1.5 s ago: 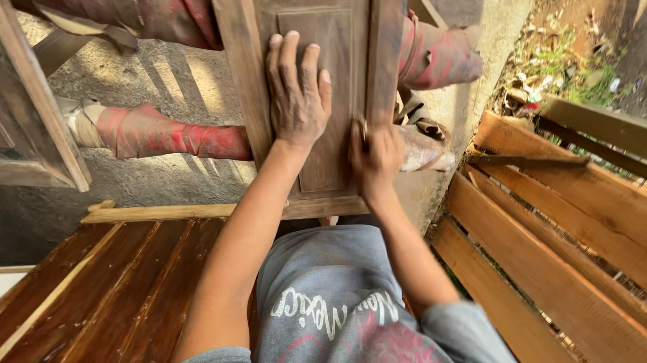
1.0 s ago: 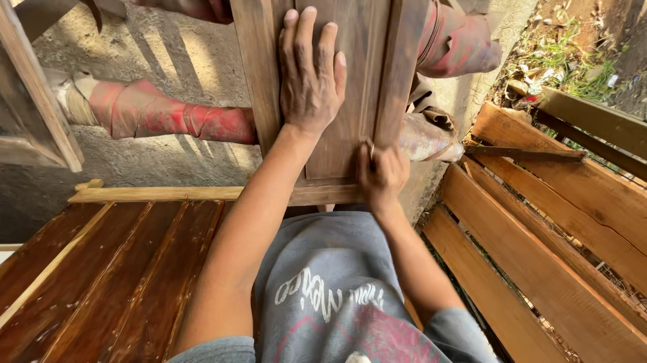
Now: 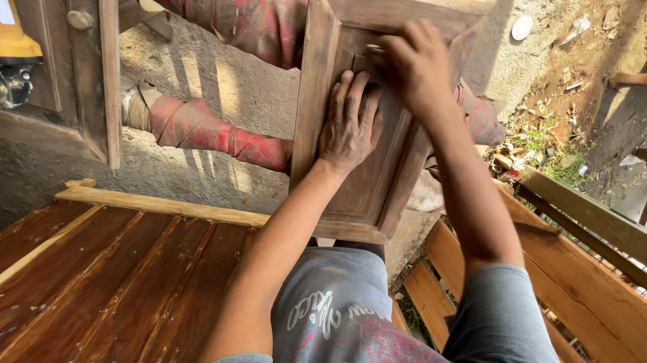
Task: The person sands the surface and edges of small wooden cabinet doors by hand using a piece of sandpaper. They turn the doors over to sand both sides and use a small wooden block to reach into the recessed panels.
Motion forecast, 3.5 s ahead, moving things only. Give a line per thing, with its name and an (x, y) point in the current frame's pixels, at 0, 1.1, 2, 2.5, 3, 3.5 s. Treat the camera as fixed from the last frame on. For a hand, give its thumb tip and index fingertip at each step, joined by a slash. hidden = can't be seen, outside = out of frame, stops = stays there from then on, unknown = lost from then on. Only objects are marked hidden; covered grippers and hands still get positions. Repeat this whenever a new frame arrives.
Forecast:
small wooden panel door without knob: (369, 121) (375, 110) (373, 112) (387, 102) (387, 104) (376, 116)
folded piece of sandpaper: (375, 49) (402, 89) (354, 33) (396, 44) (405, 194) (381, 218)
left hand: (377, 113)/(374, 87) (372, 97)/(366, 86) (369, 91)/(364, 76) (369, 76)/(365, 63) (372, 98)/(363, 83) (336, 181)/(304, 179)
right hand: (387, 52)/(393, 41) (394, 103)/(395, 92) (371, 38)/(365, 27) (393, 61)/(393, 56) (398, 194)/(395, 190) (378, 213)/(377, 215)

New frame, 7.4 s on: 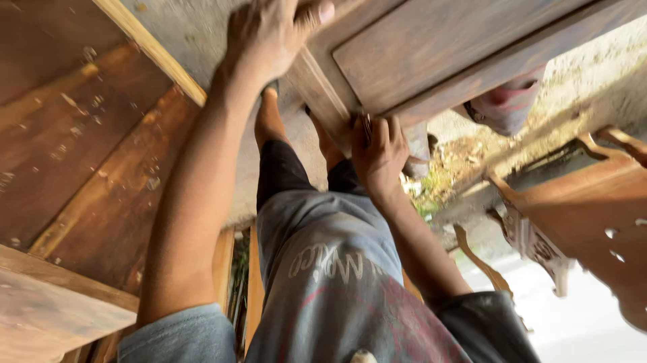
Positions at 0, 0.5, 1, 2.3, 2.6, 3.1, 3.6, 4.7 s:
small wooden panel door without knob: (445, 40) (405, 35) (370, 41) (437, 18) outside outside outside outside
folded piece of sandpaper: (365, 123) (362, 99) (361, 90) (381, 173) (391, 200) (437, 207) (445, 201) (518, 12)
left hand: (326, 17)/outside (336, 86)/(334, 100) (332, 63)/(333, 75) (310, 21)/(301, 20) (294, 12)/outside outside outside outside
right hand: (361, 121)/(368, 122) (350, 104)/(360, 113) (350, 88)/(358, 96) (373, 170)/(379, 168) (381, 196)/(388, 194) (427, 203)/(434, 200) (435, 196)/(442, 189) (500, 22)/(506, 21)

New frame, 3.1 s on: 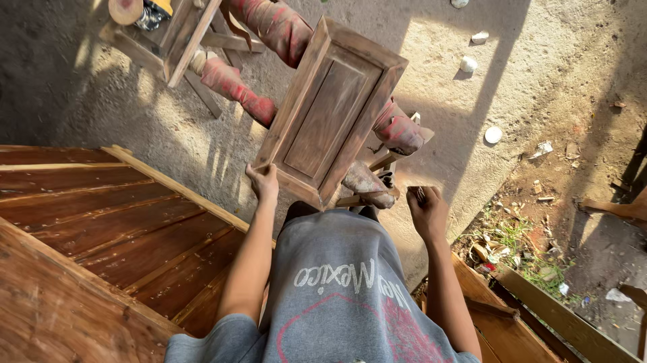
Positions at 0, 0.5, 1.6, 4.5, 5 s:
small wooden panel door without knob: (327, 114) (330, 121) (289, 111) (280, 126) (278, 119)
folded piece of sandpaper: (420, 194) (421, 187) (378, 100) (342, 88) (345, 92)
left hand: (275, 164)/(251, 161) (272, 153)/(274, 158) (338, 96)/(319, 75) (325, 93)/(310, 85) unknown
right hand: (409, 194)/(416, 192) (411, 188)/(414, 183) (375, 107)/(377, 105) (344, 87)/(346, 87) (342, 94)/(343, 92)

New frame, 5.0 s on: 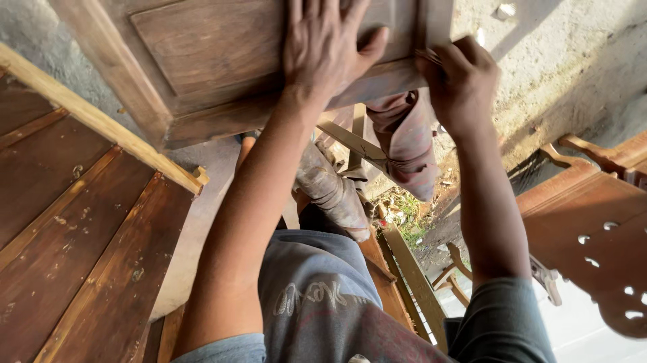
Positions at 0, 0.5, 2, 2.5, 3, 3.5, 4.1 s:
small wooden panel door without knob: (253, 21) outside outside outside outside outside outside
folded piece of sandpaper: (429, 56) (487, 207) (403, 188) (335, 147) (352, 154) (416, 97) outside
right hand: (420, 54)/(426, 50) (484, 199)/(478, 215) (390, 212)/(447, 212) (329, 169)/(345, 162) (352, 162)/(361, 150) (402, 106)/(421, 72) outside

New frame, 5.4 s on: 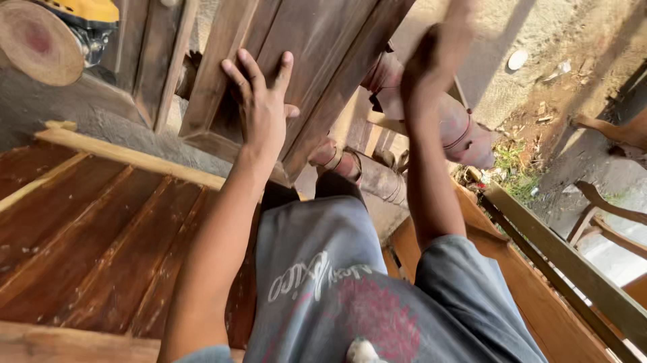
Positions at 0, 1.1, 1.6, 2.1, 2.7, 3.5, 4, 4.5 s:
small wooden panel door without knob: (308, 50) (294, 71) (293, 32) (293, 32) (293, 32) (293, 32) hidden hidden
folded piece of sandpaper: hidden (397, 11) (363, 125) (424, 112) (199, 123) (149, 32) hidden hidden
yellow angle grinder with sanding disc: (71, 20) (71, 20) (71, 20) (71, 20) outside outside outside outside
left hand: (290, 110)/(290, 63) (291, 116)/(292, 67) (274, 117)/(259, 78) (67, 12)/outside outside outside outside outside
right hand: (412, 46)/(419, 22) (395, 52)/(388, 36) (374, 127)/(372, 117) (447, 105)/(435, 101) (205, 128)/(212, 126) (140, 61)/(132, 25) unknown

